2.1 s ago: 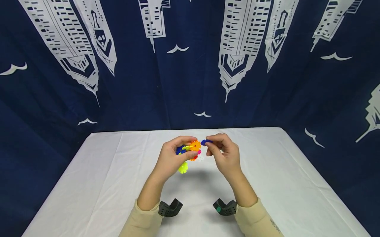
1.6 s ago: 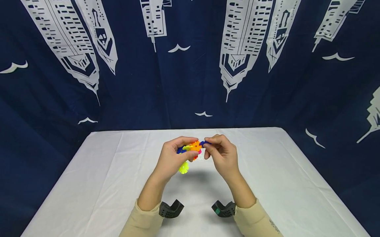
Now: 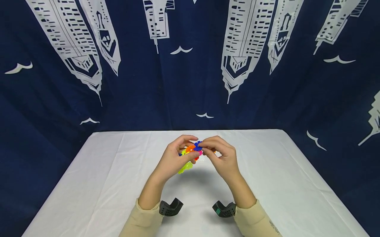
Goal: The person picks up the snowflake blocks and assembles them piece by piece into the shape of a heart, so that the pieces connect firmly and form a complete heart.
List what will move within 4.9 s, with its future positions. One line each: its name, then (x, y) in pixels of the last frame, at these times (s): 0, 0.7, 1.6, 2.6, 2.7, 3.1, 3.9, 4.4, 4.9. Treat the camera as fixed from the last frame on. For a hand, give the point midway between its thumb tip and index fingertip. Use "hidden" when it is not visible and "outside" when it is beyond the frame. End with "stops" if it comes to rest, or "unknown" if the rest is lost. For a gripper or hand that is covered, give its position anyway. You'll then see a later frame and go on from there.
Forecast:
white snowflake block: hidden hidden (202, 159) (216, 141) (217, 139) (213, 142) (205, 145) stops
right hand: (205, 147) (205, 149) (206, 160) (220, 141) (222, 139) (219, 141) (210, 145) (207, 146) (210, 144)

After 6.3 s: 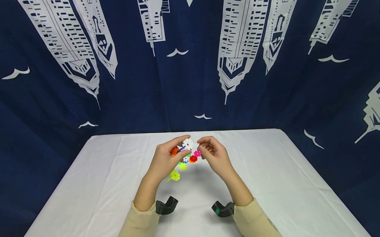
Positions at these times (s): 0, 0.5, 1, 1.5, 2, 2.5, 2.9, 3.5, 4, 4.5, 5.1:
white snowflake block: (188, 144) (187, 143) (190, 146) (191, 147) (191, 147) (191, 147) (191, 147) (192, 150) (192, 151) stops
pink snowflake block: (197, 153) (197, 153) (197, 153) (200, 152) (203, 138) (202, 138) (199, 142) (196, 144) (194, 145) stops
left hand: (195, 145) (193, 145) (196, 147) (197, 148) (196, 149) (198, 148) (198, 148) (198, 150) stops
right hand: (202, 145) (202, 151) (201, 153) (204, 152) (208, 137) (208, 139) (204, 141) (201, 144) stops

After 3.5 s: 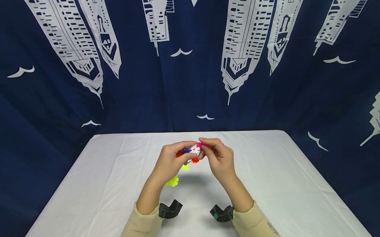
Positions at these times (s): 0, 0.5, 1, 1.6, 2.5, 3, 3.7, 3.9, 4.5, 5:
multicolored snowflake block chain: (178, 156) (178, 158) (177, 157) (180, 160) (180, 162) (179, 162) (180, 163) stops
pink snowflake block: (201, 145) (200, 147) (199, 146) (196, 147) (194, 147) (193, 146) (194, 149) (194, 149) (195, 150) (197, 151)
red snowflake block: (195, 160) (195, 160) (195, 160) (195, 160) (195, 160) (195, 160) (201, 156) (204, 149) (208, 141) (206, 144)
right hand: (204, 145) (204, 147) (202, 147) (202, 146) (203, 150) (200, 158) (204, 156) (206, 150) (212, 140) (210, 143)

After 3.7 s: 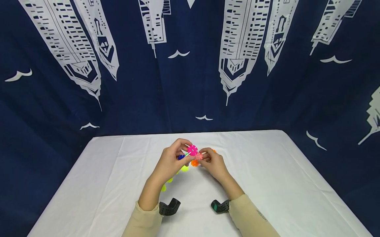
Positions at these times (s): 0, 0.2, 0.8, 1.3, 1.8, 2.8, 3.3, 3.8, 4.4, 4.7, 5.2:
multicolored snowflake block chain: (178, 164) (178, 164) (178, 165) (179, 165) (182, 167) (188, 171) (183, 170) (181, 171) (183, 169) (181, 170) (178, 170)
blue snowflake block: (181, 157) (180, 157) (182, 158) (183, 158) (185, 159) (193, 166) (187, 160) (186, 165) (188, 164) hidden hidden
pink snowflake block: (192, 150) (192, 150) (194, 151) (195, 152) (196, 153) (201, 152) (197, 152) (196, 154) (197, 154) (196, 154) (194, 156)
red snowflake block: (199, 157) (202, 150) (206, 142) (203, 145) (201, 147) (205, 143) (204, 145) (203, 148) (204, 147) (201, 150) (200, 152)
right hand: (203, 157) (205, 150) (210, 141) (208, 144) (206, 147) (207, 143) (205, 146) (205, 149) (204, 149) (201, 151) (201, 152)

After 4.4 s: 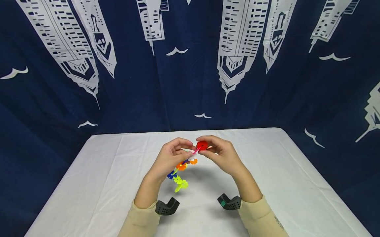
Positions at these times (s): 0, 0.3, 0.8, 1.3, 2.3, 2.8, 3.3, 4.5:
multicolored snowflake block chain: (181, 167) (180, 168) (177, 168) (175, 169) (171, 168) (173, 167) (174, 167) (175, 172)
blue snowflake block: (186, 162) hidden hidden hidden (175, 163) (177, 162) (177, 161) hidden
pink snowflake block: (195, 152) (194, 152) (193, 154) hidden hidden hidden hidden (187, 153)
red snowflake block: (202, 145) (199, 148) (197, 150) (196, 150) (190, 145) (190, 145) (189, 144) (193, 150)
orange snowflake block: (194, 161) (194, 161) (194, 161) (194, 161) (194, 161) (196, 160) (205, 146) (203, 142)
right hand: (203, 147) (200, 149) (200, 150) (199, 148) (196, 162) (197, 161) (208, 144) (206, 140)

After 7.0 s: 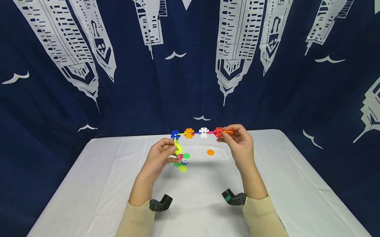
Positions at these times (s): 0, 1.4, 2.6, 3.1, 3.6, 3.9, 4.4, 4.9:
multicolored snowflake block chain: (189, 134) (201, 160) (208, 157) (208, 158) (209, 159) (209, 159) (207, 161) (207, 162)
blue snowflake block: (197, 133) (204, 169) (208, 165) (208, 166) (209, 166) (211, 167) (209, 170) hidden
white snowflake block: (204, 132) (203, 173) (206, 169) (206, 170) (208, 171) stops
pink snowflake block: (211, 132) (206, 177) (207, 172) (207, 174) stops
red snowflake block: (218, 132) (206, 181) (206, 176) (207, 178) (208, 179) stops
orange snowflake block: (227, 132) (207, 187) (206, 182) (206, 184) (208, 185) stops
green snowflake block: (176, 164) hidden (174, 162) (167, 163) (169, 166) (171, 156) (182, 148) (184, 146)
left hand: (181, 147) (192, 150) (182, 162) (175, 162) (176, 161) (176, 151) (184, 145) (189, 144)
right hand: (226, 132) (194, 152) (201, 145) (200, 147) (201, 145) (200, 145) (195, 148) (194, 149)

